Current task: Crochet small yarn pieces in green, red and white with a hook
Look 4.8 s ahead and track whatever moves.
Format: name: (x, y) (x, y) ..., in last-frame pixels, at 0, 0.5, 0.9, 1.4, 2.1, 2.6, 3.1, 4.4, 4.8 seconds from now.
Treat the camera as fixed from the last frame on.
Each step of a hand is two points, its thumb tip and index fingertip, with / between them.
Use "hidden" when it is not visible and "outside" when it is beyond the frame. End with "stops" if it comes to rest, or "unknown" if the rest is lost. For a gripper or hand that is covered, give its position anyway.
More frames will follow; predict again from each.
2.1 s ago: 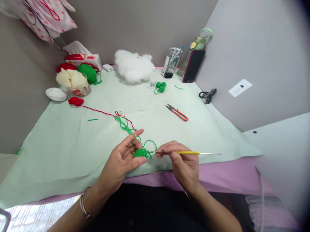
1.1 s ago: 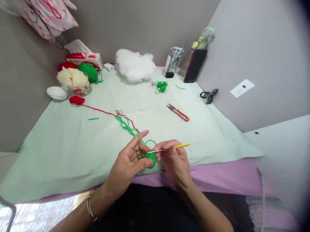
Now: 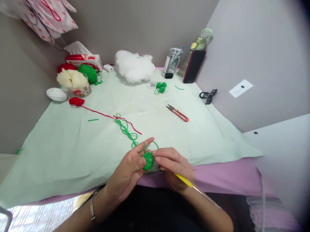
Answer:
yellow-handled crochet hook: (183, 179) (189, 158) (184, 148) (181, 153) (181, 157) (173, 171) (185, 141) (176, 141) (162, 165)
small green crocheted piece: (148, 161) (145, 158) (142, 160) (147, 157) (145, 154) (147, 157) (142, 151) (145, 150) (144, 153)
left hand: (148, 155)/(154, 138) (150, 154)/(149, 135) (145, 149)/(153, 140) (153, 160)/(151, 135) (151, 157)/(142, 129) (145, 145)/(148, 131) (141, 140)/(147, 127) (148, 136)/(148, 119) (147, 135)/(148, 123)
right hand: (163, 167)/(156, 160) (170, 156)/(164, 154) (171, 150)/(163, 150) (165, 152)/(159, 152) (163, 154)/(157, 152) (156, 154)/(151, 149) (172, 140)/(167, 141) (161, 138)/(154, 138) (155, 145)/(144, 140)

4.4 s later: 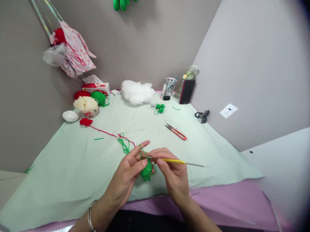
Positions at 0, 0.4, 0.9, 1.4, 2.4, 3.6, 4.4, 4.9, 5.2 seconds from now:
yellow-handled crochet hook: (173, 161) (161, 184) (182, 161) (179, 157) (178, 159) (181, 155) (152, 133) (141, 101) (149, 92)
small green crocheted piece: (146, 169) (146, 172) (143, 166) (142, 167) (144, 169) (144, 168) (131, 146) (122, 114) (132, 110)
orange thread snips: (177, 132) (177, 132) (177, 132) (177, 132) (177, 132) (177, 132) (177, 132) (166, 128) (147, 117)
loose tangle of green yarn: (124, 145) (124, 145) (124, 145) (124, 145) (124, 145) (124, 145) (135, 160) (124, 132) (134, 128)
left hand: (149, 156)/(149, 139) (148, 155)/(149, 143) (149, 154)/(149, 142) (148, 154)/(149, 142) (151, 154)/(149, 140) (150, 152)/(147, 139) (138, 133)/(134, 135) (125, 95)/(122, 99) (131, 91)/(129, 96)
right hand: (160, 158)/(154, 158) (155, 165)/(146, 160) (164, 157)/(158, 155) (164, 154)/(160, 153) (163, 155)/(157, 154) (164, 153)/(157, 153) (165, 136)/(166, 128) (168, 125)/(168, 133) (139, 126)/(134, 122)

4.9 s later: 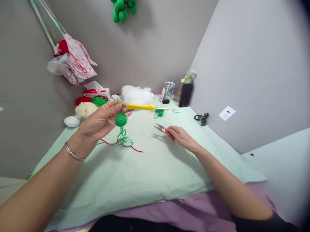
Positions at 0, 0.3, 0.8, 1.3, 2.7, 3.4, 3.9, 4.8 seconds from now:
yellow-handled crochet hook: (140, 107) (147, 98) (107, 88) (136, 102) (188, 128) (165, 160) (173, 152) (148, 173)
small green crocheted piece: (121, 119) (131, 116) (97, 111) (121, 119) (134, 174) (133, 169) (141, 160) (143, 165)
orange thread snips: (166, 132) (147, 121) (156, 130) (135, 133) (153, 145) stops
loose tangle of green yarn: (124, 137) (130, 134) (143, 137) (139, 139) stops
left hand: (125, 102)/(121, 105) (130, 97)/(128, 103) (92, 92)/(94, 93) (118, 102)/(117, 106) (145, 162)/(145, 161) (148, 164)/(142, 168) (143, 158)/(145, 155) (143, 160)/(145, 167)
right hand: (168, 129)/(167, 137) (138, 131)/(133, 127) (151, 133)/(152, 136) (132, 134)/(133, 135) (179, 128)/(171, 125) (152, 161)/(151, 165) (162, 148)/(160, 152) (150, 170)/(140, 157)

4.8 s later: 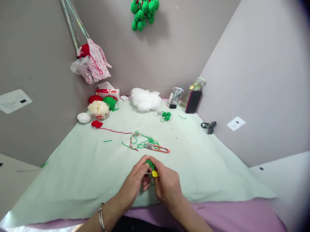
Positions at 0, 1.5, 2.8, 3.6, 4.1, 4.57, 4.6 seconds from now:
yellow-handled crochet hook: (155, 174) (183, 120) (167, 106) (157, 108) (148, 109) (102, 123) (102, 123)
small green crocheted piece: (150, 166) (171, 124) (174, 115) stops
left hand: (151, 161)/(152, 168) (159, 128)/(160, 135) (152, 137)/(152, 140) (152, 145)/(152, 145) (151, 139)/(151, 140) (152, 151)/(154, 149) (152, 151)/(153, 149)
right hand: (157, 171)/(149, 158) (175, 117)/(174, 124) (162, 110)/(163, 105) unknown

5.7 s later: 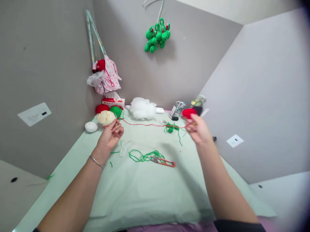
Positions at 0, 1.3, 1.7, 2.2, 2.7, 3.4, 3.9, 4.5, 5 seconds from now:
yellow-handled crochet hook: (193, 124) (184, 155) (162, 167) (161, 165) (160, 162) (172, 175) (176, 181) stops
orange thread snips: (164, 162) (182, 161) (190, 161) stops
small red yarn ball: (189, 113) (141, 128) stops
loose tangle of green yarn: (145, 156) (145, 156) (146, 158) (125, 150) (102, 141) stops
left hand: (118, 118)/(117, 122) (121, 120)/(123, 121) (115, 118)/(118, 118) (113, 117)/(116, 117) (138, 138)/(141, 141) (151, 169)/(151, 171) (152, 175)/(153, 177) (158, 178)/(159, 178) (155, 181)/(156, 182)
right hand: (189, 112)/(184, 117) (179, 153)/(173, 150) (156, 170)/(157, 155) (102, 153)/(105, 151) (147, 159)/(147, 159) (159, 169)/(159, 175) (169, 175)/(164, 184) (160, 180)/(159, 183) (157, 176)/(158, 179)

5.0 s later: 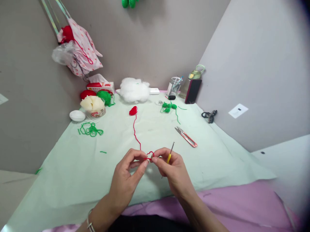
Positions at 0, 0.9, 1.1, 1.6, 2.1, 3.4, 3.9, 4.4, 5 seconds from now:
yellow-handled crochet hook: (169, 159) (186, 159) (184, 161) (177, 194) (186, 173) (191, 162) (189, 164) (189, 171) (187, 162)
left hand: (149, 162)/(149, 162) (148, 155)/(145, 160) (151, 156)/(148, 161) (151, 156)/(148, 161) (152, 159)/(151, 164) (156, 157)/(168, 155) (170, 173)/(163, 143) (162, 161)/(158, 145) (165, 163)/(160, 146)
right hand: (151, 156)/(153, 158) (189, 155)/(172, 159) (170, 159)/(169, 159) (162, 176)/(154, 174) (168, 166)/(159, 166) (178, 161)/(169, 162) (173, 162)/(165, 164) (170, 165)/(163, 163) (170, 157)/(163, 156)

